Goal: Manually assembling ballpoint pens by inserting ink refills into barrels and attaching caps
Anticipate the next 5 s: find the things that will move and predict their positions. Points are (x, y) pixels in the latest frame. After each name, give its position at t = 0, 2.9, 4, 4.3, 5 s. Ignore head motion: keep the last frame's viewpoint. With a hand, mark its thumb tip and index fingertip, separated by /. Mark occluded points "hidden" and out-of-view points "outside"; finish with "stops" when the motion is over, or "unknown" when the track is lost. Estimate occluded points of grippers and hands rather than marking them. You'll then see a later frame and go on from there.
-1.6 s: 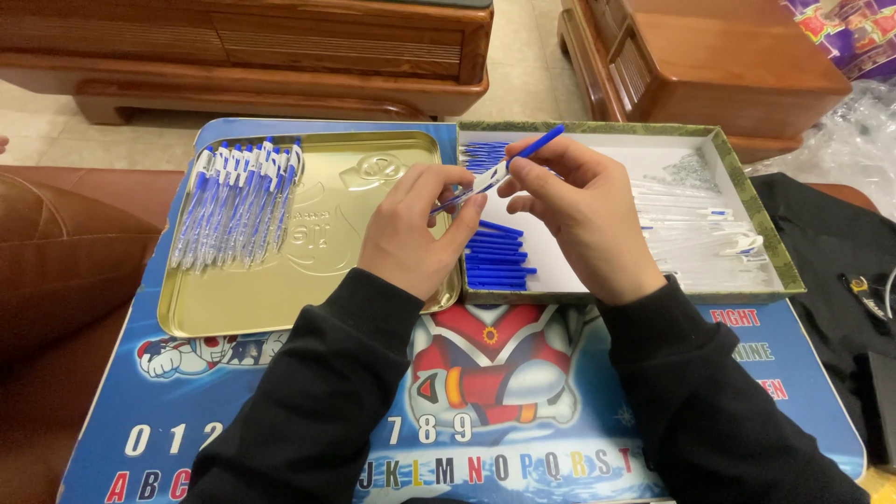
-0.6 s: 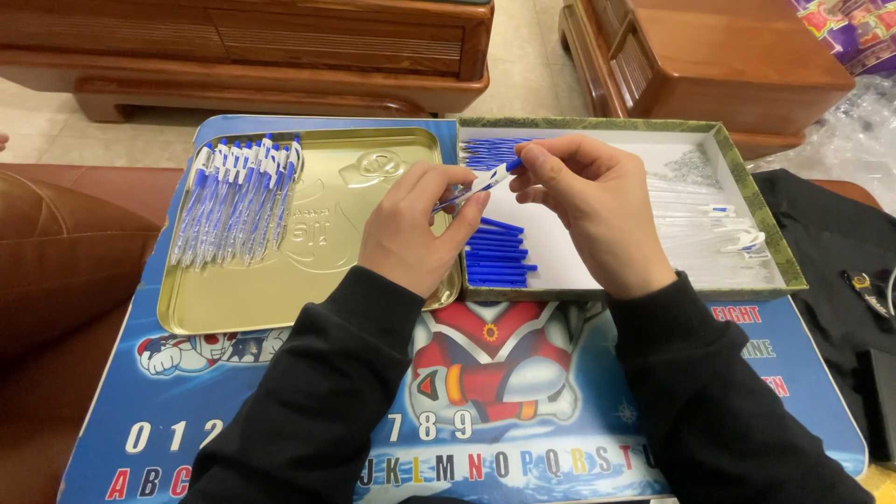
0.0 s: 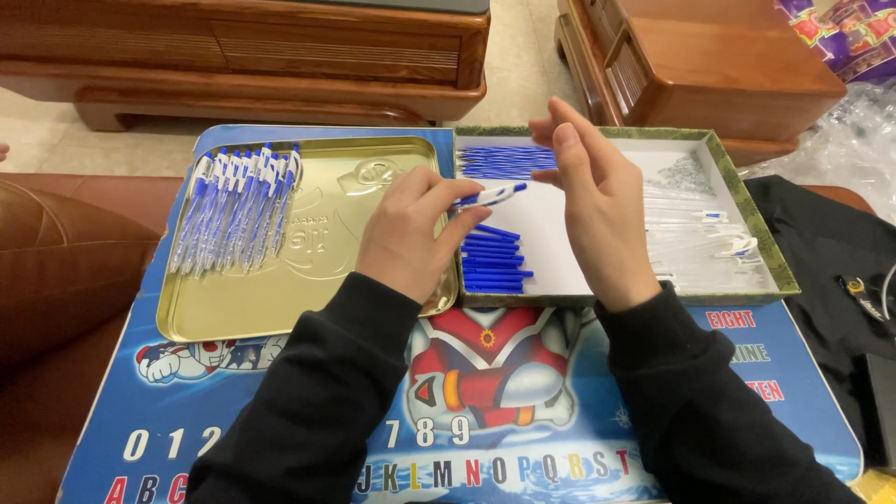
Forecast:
clear pen barrel with white clip: (469, 202) hidden hidden (281, 200) (281, 200)
clear pen barrel with white clip: hidden hidden (659, 211) (608, 133) (416, 138)
left hand: (482, 208)/(476, 189) (306, 179)/(317, 171) (305, 175)/(322, 171) (435, 161)/(449, 147) (417, 141)/(421, 115)

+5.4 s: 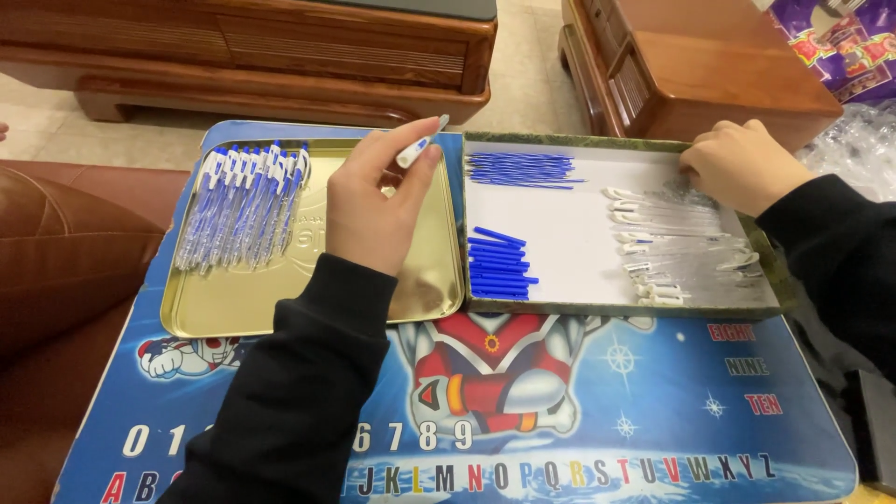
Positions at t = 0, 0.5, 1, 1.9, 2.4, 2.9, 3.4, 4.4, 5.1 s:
clear pen barrel with white clip: (421, 143) (439, 155) (468, 181) (471, 200) (471, 205) (468, 202) (467, 202) (469, 199) (455, 189)
small metal spring: hidden hidden (646, 126) (508, 197) (508, 197) hidden hidden hidden hidden
left hand: (433, 152)/(438, 122) (447, 165)/(456, 134) (481, 178)/(466, 173) (491, 204)/(476, 194) (490, 208)/(476, 201) (490, 208)/(474, 193) (488, 210)/(473, 193) (488, 207)/(470, 191) (471, 194)/(456, 190)
right hand: (699, 167)/(700, 183) (689, 174)/(703, 177) (653, 116)/(663, 103) (521, 191)/(519, 186) (522, 188)/(519, 186) (519, 187)/(510, 176) (537, 184)/(541, 179) (563, 141)/(554, 136) (551, 137)/(546, 133)

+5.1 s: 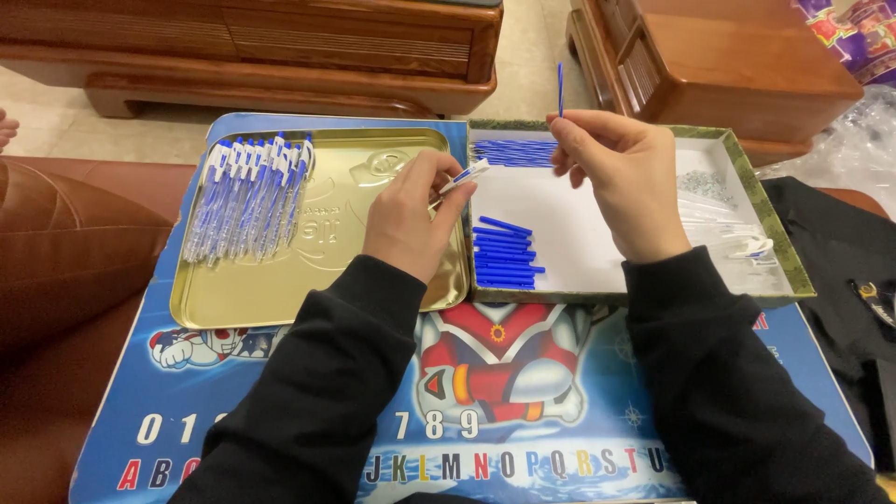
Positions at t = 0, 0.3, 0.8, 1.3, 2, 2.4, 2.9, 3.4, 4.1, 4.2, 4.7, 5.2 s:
clear pen barrel with white clip: (455, 181) (460, 182) (468, 185) (466, 178) (476, 164) (464, 159) (469, 164) (482, 181) stops
thin blue ink refill: (561, 112) (562, 117) (547, 130) (544, 129) (547, 137) (455, 165) (459, 170) (468, 187) stops
blue pen plunger: (505, 225) (505, 225) (505, 225) (505, 225) (505, 225) (501, 225) (513, 208) (558, 132) (562, 137) (562, 137) (561, 137) (557, 146)
left hand: (472, 186)/(456, 181) (463, 181)/(483, 151) (473, 188)/(496, 158) (471, 186)/(486, 151) (468, 179)/(462, 158) (461, 176)/(452, 165) (464, 180)/(454, 171) (475, 193)/(466, 182) stops
right hand: (553, 125)/(547, 121) (560, 117)/(548, 110) (560, 118)/(551, 115) (543, 128)/(533, 129) (532, 139)/(524, 145) (506, 224)/(503, 224) (523, 213)/(517, 205) (551, 139)/(545, 129) (543, 142)/(547, 131) (543, 142)/(547, 131) (538, 145)/(547, 130) (533, 157)/(530, 150)

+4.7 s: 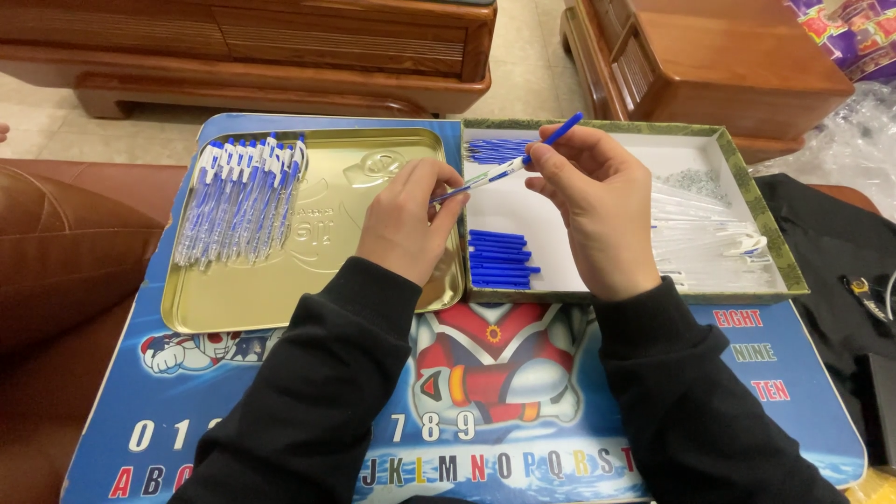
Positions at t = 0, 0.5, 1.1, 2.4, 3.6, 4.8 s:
clear pen barrel with white clip: (473, 183) (472, 182) (471, 184) (483, 182) (343, 152) hidden
blue pen plunger: (554, 137) (551, 146) (533, 157) (536, 160) (379, 110) hidden
left hand: (461, 196)/(456, 186) (462, 194)/(454, 184) (462, 195)/(454, 184) (472, 194)/(472, 177) (341, 168)/(338, 156) (324, 138)/(331, 148)
right hand: (532, 146)/(540, 131) (527, 158)/(524, 150) (553, 143)/(538, 144) (548, 168)/(536, 157) (583, 169)/(576, 124) (596, 231)/(589, 224)

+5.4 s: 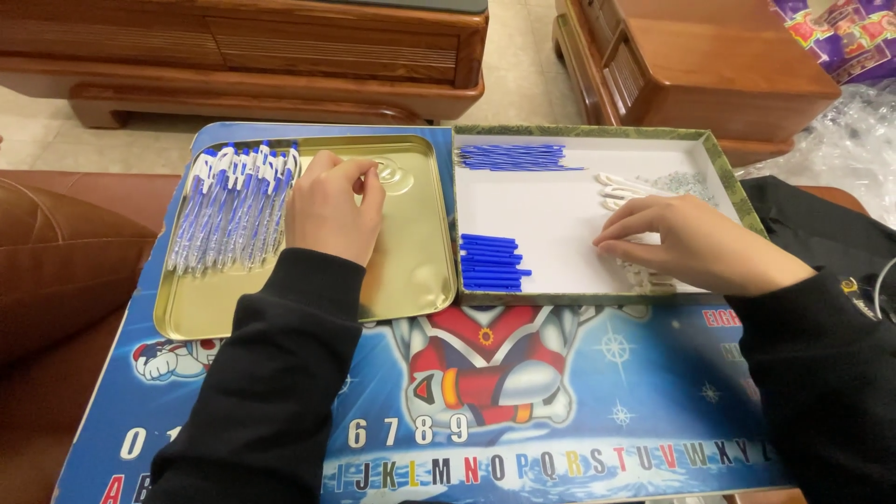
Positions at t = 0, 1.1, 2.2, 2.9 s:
clear pen barrel with white clip: hidden (688, 110) (457, 160) (461, 165)
left hand: (369, 173)/(375, 172) (408, 157)/(416, 160) (444, 176)/(451, 156) (446, 182)/(454, 162)
right hand: (602, 252)/(596, 252) (659, 80)/(663, 88) (637, 178)/(638, 184) (616, 131)/(619, 127)

